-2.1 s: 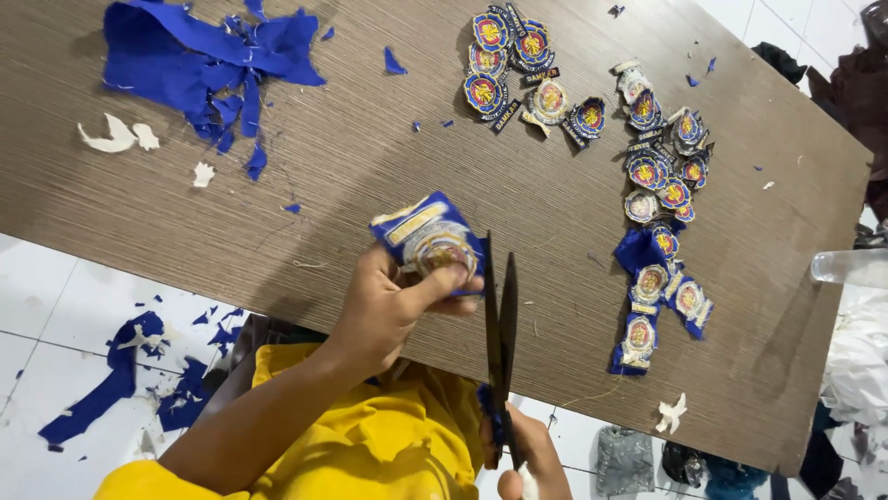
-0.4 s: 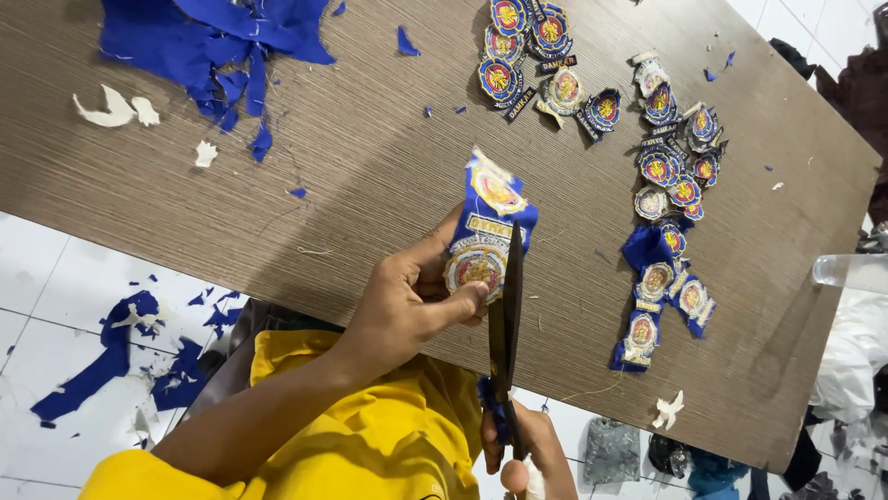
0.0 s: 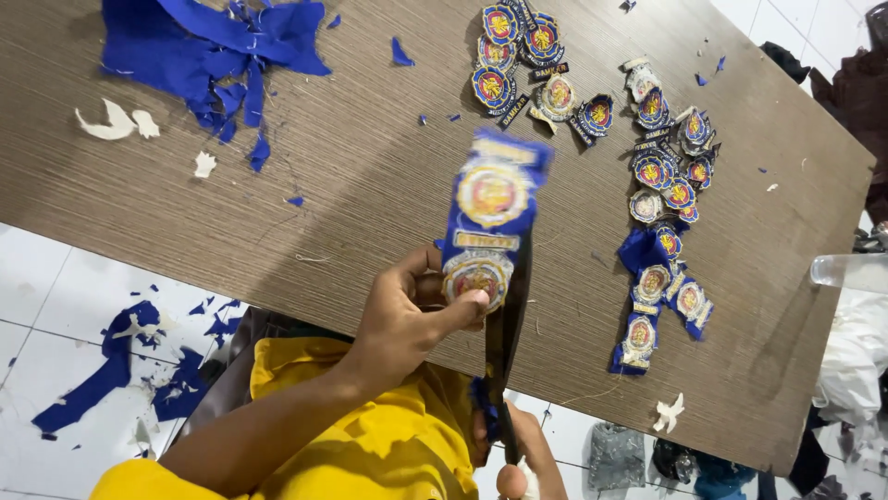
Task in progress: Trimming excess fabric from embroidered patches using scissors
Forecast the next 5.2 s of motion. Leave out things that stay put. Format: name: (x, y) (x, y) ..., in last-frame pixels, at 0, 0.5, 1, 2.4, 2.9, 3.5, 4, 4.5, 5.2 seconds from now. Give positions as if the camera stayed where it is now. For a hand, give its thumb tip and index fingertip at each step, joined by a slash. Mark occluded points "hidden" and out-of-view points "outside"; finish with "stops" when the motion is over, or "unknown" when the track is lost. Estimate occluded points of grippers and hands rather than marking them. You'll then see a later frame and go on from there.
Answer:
blue fabric strip with two embroidered patches: (490, 225) (481, 237) (461, 199) (493, 223) (484, 234) (490, 240) (498, 253) (500, 233) (502, 237)
left hand: (482, 297)/(462, 277) (487, 298)/(473, 237) (471, 281)/(448, 209) (494, 306)/(485, 241) (496, 308)/(492, 259) (503, 315)/(493, 240) (498, 337)/(494, 232) (485, 314)/(487, 229) (492, 317)/(495, 235)
right hand: (512, 464)/(474, 426) (515, 466)/(468, 447) (508, 463)/(462, 444) (510, 458)/(468, 436) (508, 456)/(474, 433) (514, 454)/(479, 432) (518, 463)/(485, 450) (516, 467)/(475, 455) (516, 461)/(474, 447)

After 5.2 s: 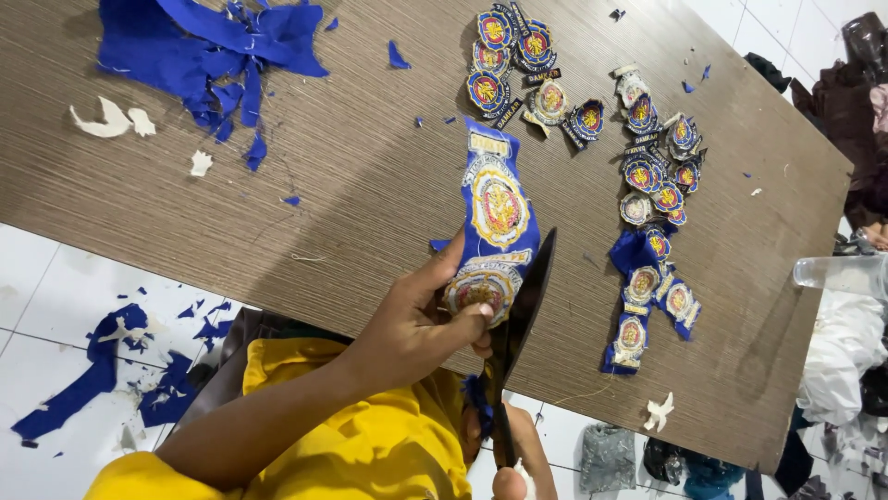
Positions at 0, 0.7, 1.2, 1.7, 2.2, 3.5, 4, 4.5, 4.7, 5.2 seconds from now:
large black scissors: (501, 371) (502, 370) (500, 370) (495, 365) (481, 376) (496, 361) stops
blue fabric strip with two embroidered patches: (497, 233) (499, 237) (505, 242) (474, 241) (481, 259) (472, 270) stops
left hand: (487, 312)/(489, 232) (488, 317)/(493, 224) (478, 313)/(507, 217) (490, 287)/(480, 172) (483, 310)/(473, 280) (491, 301)/(484, 264) (492, 298)/(491, 265) (490, 303)/(486, 262) stops
right hand: (511, 452)/(469, 442) (511, 461)/(472, 440) (503, 455)/(470, 441) (502, 464)/(478, 445) (493, 464)/(448, 445) (505, 468)/(468, 438) (500, 468)/(476, 439) (498, 460)/(470, 445) (497, 458)/(469, 446) (507, 457)/(469, 438)

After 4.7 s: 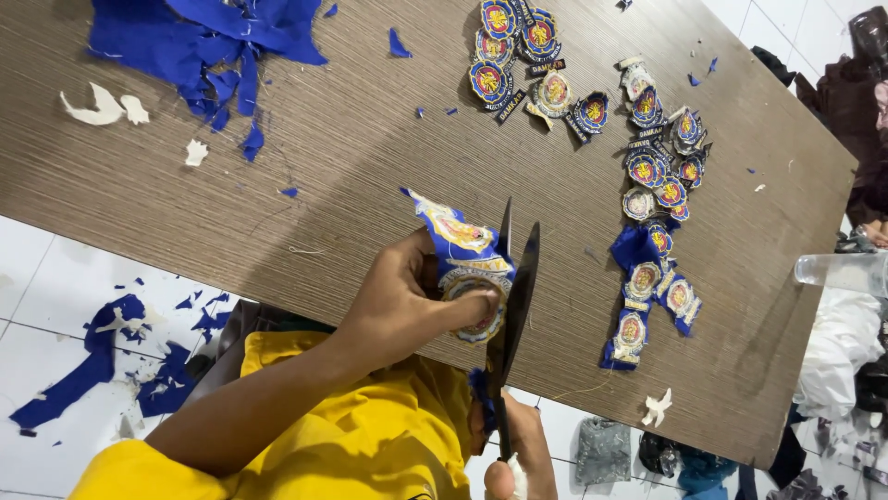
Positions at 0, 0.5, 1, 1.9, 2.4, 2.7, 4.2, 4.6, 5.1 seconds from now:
large black scissors: (498, 361) (498, 365) (500, 359) (509, 370) (519, 365) (512, 367) (507, 351) (642, 338) (679, 350)
blue fabric strip with two embroidered patches: (469, 264) (470, 263) (471, 263) (476, 266) (529, 336) (526, 343) (507, 357) (501, 337) (502, 361)
left hand: (493, 299)/(486, 249) (497, 302)/(487, 255) (496, 298)/(486, 256) (441, 279)/(412, 220) (523, 311)/(514, 301) (520, 322)/(505, 317) (510, 323)/(504, 321) (508, 337)/(499, 330) (533, 360)/(547, 303)
right hand: (500, 457)/(470, 443) (510, 457)/(470, 435) (506, 462)/(474, 440) (517, 454)/(480, 410) (524, 454)/(491, 398) (528, 456)/(470, 432) (476, 425)/(457, 418) (541, 417)/(539, 390) (539, 371)/(563, 382)

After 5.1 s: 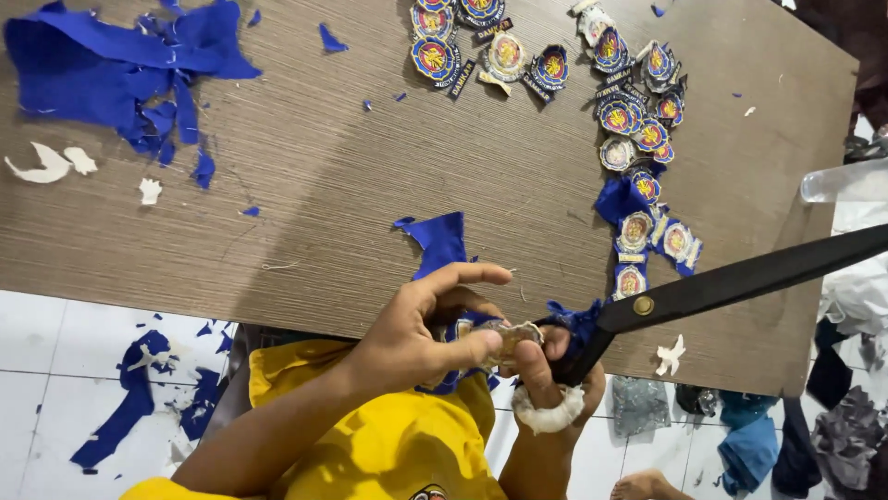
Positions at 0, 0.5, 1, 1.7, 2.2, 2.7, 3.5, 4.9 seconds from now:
large black scissors: (659, 301) (665, 298) (628, 298) (496, 346) (498, 346) (497, 345) (491, 343) (484, 347)
blue fabric strip with two embroidered patches: (479, 343) (490, 321) (460, 304) (440, 283) (436, 282) (434, 284) (436, 281) (429, 230)
left hand: (500, 340)/(510, 279) (482, 367)/(476, 375) (503, 329)/(491, 318) (482, 291)/(469, 296) (479, 291)/(465, 295) (479, 296)/(465, 293) (481, 293)/(466, 283) (458, 276)/(453, 253)
right hand: (522, 346)/(548, 352) (529, 340)/(552, 350) (506, 358)/(522, 356) (509, 437)/(470, 425) (506, 439)/(482, 383) (516, 436)/(484, 377) (486, 436)/(474, 417) (482, 390)/(469, 401)

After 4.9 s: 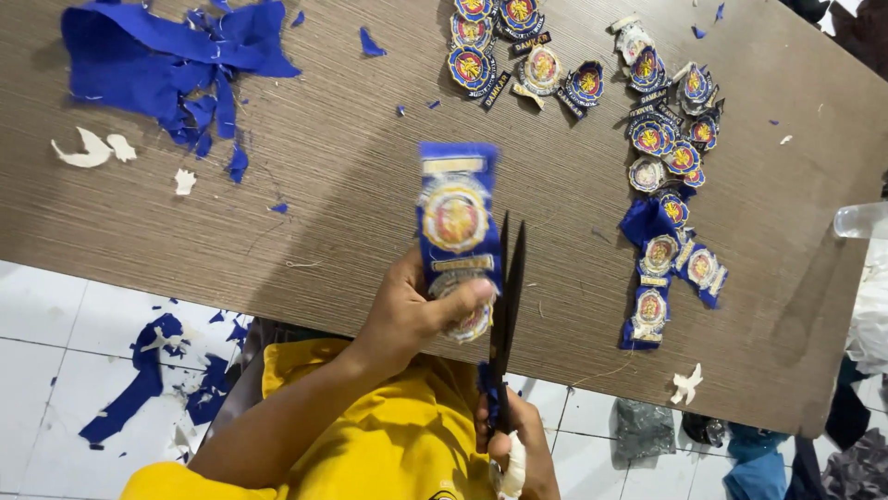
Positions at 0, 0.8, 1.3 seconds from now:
large black scissors: (499, 358) (512, 406) (513, 407)
blue fabric strip with two embroidered patches: (459, 239) (458, 263) (455, 305)
left hand: (486, 289)/(481, 263) (468, 294)/(468, 258) (474, 340)/(470, 250)
right hand: (495, 403)/(480, 412) (538, 463)/(502, 461) (539, 467)/(507, 470)

